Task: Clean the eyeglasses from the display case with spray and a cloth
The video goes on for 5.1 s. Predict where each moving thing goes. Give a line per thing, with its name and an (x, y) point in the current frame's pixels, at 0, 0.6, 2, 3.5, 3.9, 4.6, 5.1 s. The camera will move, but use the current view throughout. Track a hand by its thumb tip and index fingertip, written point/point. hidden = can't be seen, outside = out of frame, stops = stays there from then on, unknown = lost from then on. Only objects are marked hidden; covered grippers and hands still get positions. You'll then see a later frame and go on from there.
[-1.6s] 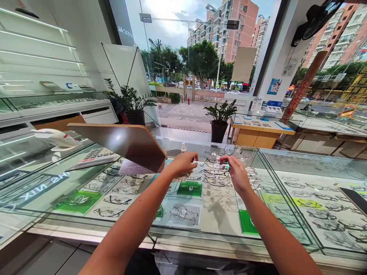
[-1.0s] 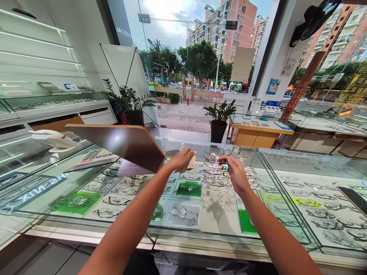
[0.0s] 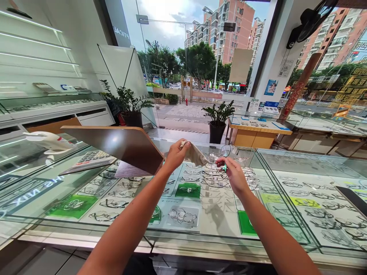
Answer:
beige cleaning cloth: (194, 155) (195, 158) (214, 178) (217, 154) (221, 148) (218, 146) (218, 145)
thin round-rimmed eyeglasses: (225, 157) (218, 165) (221, 158) (228, 142) (229, 132) (225, 133) (223, 132)
left hand: (190, 143)/(188, 149) (195, 145)/(191, 152) (221, 168)/(210, 167) (231, 149)/(233, 144) (229, 139)/(235, 133) (225, 131)/(227, 136) (223, 131)/(225, 133)
right hand: (225, 158)/(217, 162) (218, 163)/(211, 168) (221, 162)/(212, 162) (228, 139)/(217, 140) (231, 128)/(218, 129) (226, 128)/(213, 128) (223, 127)/(215, 127)

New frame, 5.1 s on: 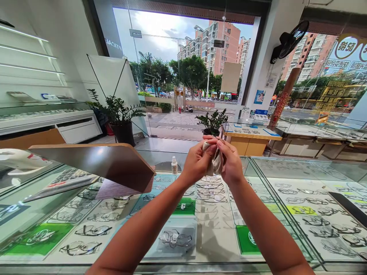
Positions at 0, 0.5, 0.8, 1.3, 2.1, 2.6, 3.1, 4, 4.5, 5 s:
beige cleaning cloth: (213, 160) (210, 159) (211, 156) (202, 149) (202, 151) (204, 151) (203, 154) (203, 151) stops
thin round-rimmed eyeglasses: (218, 147) (218, 144) (217, 144) (212, 155) (210, 152) stops
left hand: (218, 146)/(220, 146) (219, 148)/(216, 150) (211, 140)/(209, 150) (202, 132)/(207, 143) (209, 141)/(207, 145) (209, 140)/(209, 148) (212, 141)/(206, 150) (209, 147)/(207, 146) stops
right hand: (218, 141)/(209, 142) (216, 141)/(213, 143) (220, 139)/(217, 141) (211, 149)/(210, 153) (210, 151)/(210, 156) (210, 151)/(211, 156) (208, 156)/(207, 161) (211, 152)/(211, 158) stops

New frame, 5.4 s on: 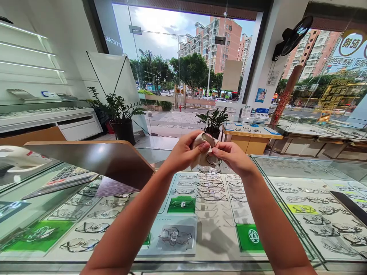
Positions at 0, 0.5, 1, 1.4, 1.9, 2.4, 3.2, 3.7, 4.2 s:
beige cleaning cloth: (203, 149) (202, 149) (202, 150) (203, 149) (203, 151) (203, 152) (204, 145) (211, 158) (210, 159)
thin round-rimmed eyeglasses: (210, 150) (210, 151) (210, 151) (210, 149) (210, 151) (211, 151) (217, 149) (220, 144) (219, 142)
left hand: (211, 146)/(208, 146) (212, 147)/(209, 146) (212, 147)/(208, 146) (212, 146)/(209, 146) (212, 146)/(208, 147) (214, 149)/(209, 145) (199, 127)/(203, 134) (214, 142)/(214, 154) (219, 148)/(215, 156)
right hand: (211, 150)/(213, 157) (212, 151)/(211, 158) (211, 151)/(212, 158) (211, 151)/(211, 157) (212, 151)/(210, 158) (211, 152)/(210, 158) (219, 140)/(215, 145) (222, 136)/(218, 142) (219, 138)/(215, 142)

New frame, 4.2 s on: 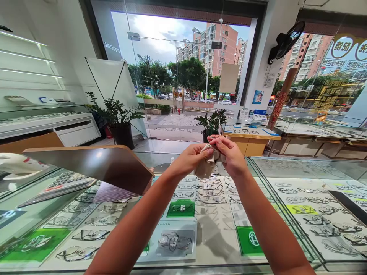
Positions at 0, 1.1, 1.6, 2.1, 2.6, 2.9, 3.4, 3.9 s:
beige cleaning cloth: (207, 162) (205, 164) (210, 163) (211, 160) (191, 155) (193, 147) (196, 153) (188, 147)
thin round-rimmed eyeglasses: (216, 145) (215, 147) (217, 147) (215, 146) (233, 141) (227, 155) (222, 155) (220, 143)
left hand: (216, 151)/(212, 159) (215, 155)/(211, 160) (219, 150)/(215, 158) (215, 142)/(217, 147) (198, 133)/(193, 145) (214, 155)/(204, 140) (216, 158)/(212, 137) (211, 150)/(201, 131)
right hand: (216, 140)/(212, 145) (216, 140)/(212, 145) (216, 139)/(213, 144) (215, 139)/(210, 142) (236, 133)/(232, 138) (227, 148)/(227, 157) (223, 150)/(224, 160) (248, 128)/(260, 151)

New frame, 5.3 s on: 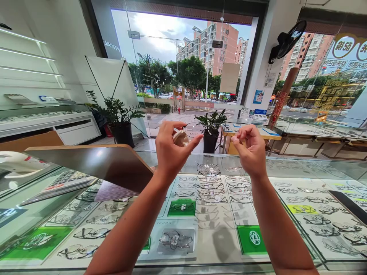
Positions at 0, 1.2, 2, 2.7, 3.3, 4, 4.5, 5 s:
left hand: (201, 136)/(187, 128) (206, 139)/(191, 131) (200, 135)/(186, 127) (202, 138)/(188, 126) (204, 139)/(191, 125) (205, 138)/(195, 128) (202, 136)/(194, 126) (202, 138)/(191, 122)
right hand: (233, 137)/(241, 140) (230, 140)/(238, 144) (232, 140)/(242, 145) (227, 141)/(230, 131) (223, 139)/(229, 127) stops

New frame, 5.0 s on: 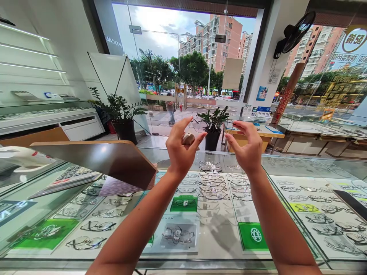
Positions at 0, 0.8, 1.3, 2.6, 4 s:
beige cleaning cloth: (188, 139) (186, 139) (188, 141) (202, 144) (201, 144)
thin round-rimmed eyeglasses: (213, 125) (212, 125) (213, 127) (217, 136) (214, 150)
left hand: (204, 134)/(194, 118) (204, 132)/(191, 118) (205, 136)/(193, 121) (214, 142)/(213, 126) (220, 142)/(214, 146)
right hand: (228, 134)/(232, 124) (228, 135)/(232, 124) (238, 129)/(236, 127) (225, 138)/(224, 140) (218, 145)/(213, 144)

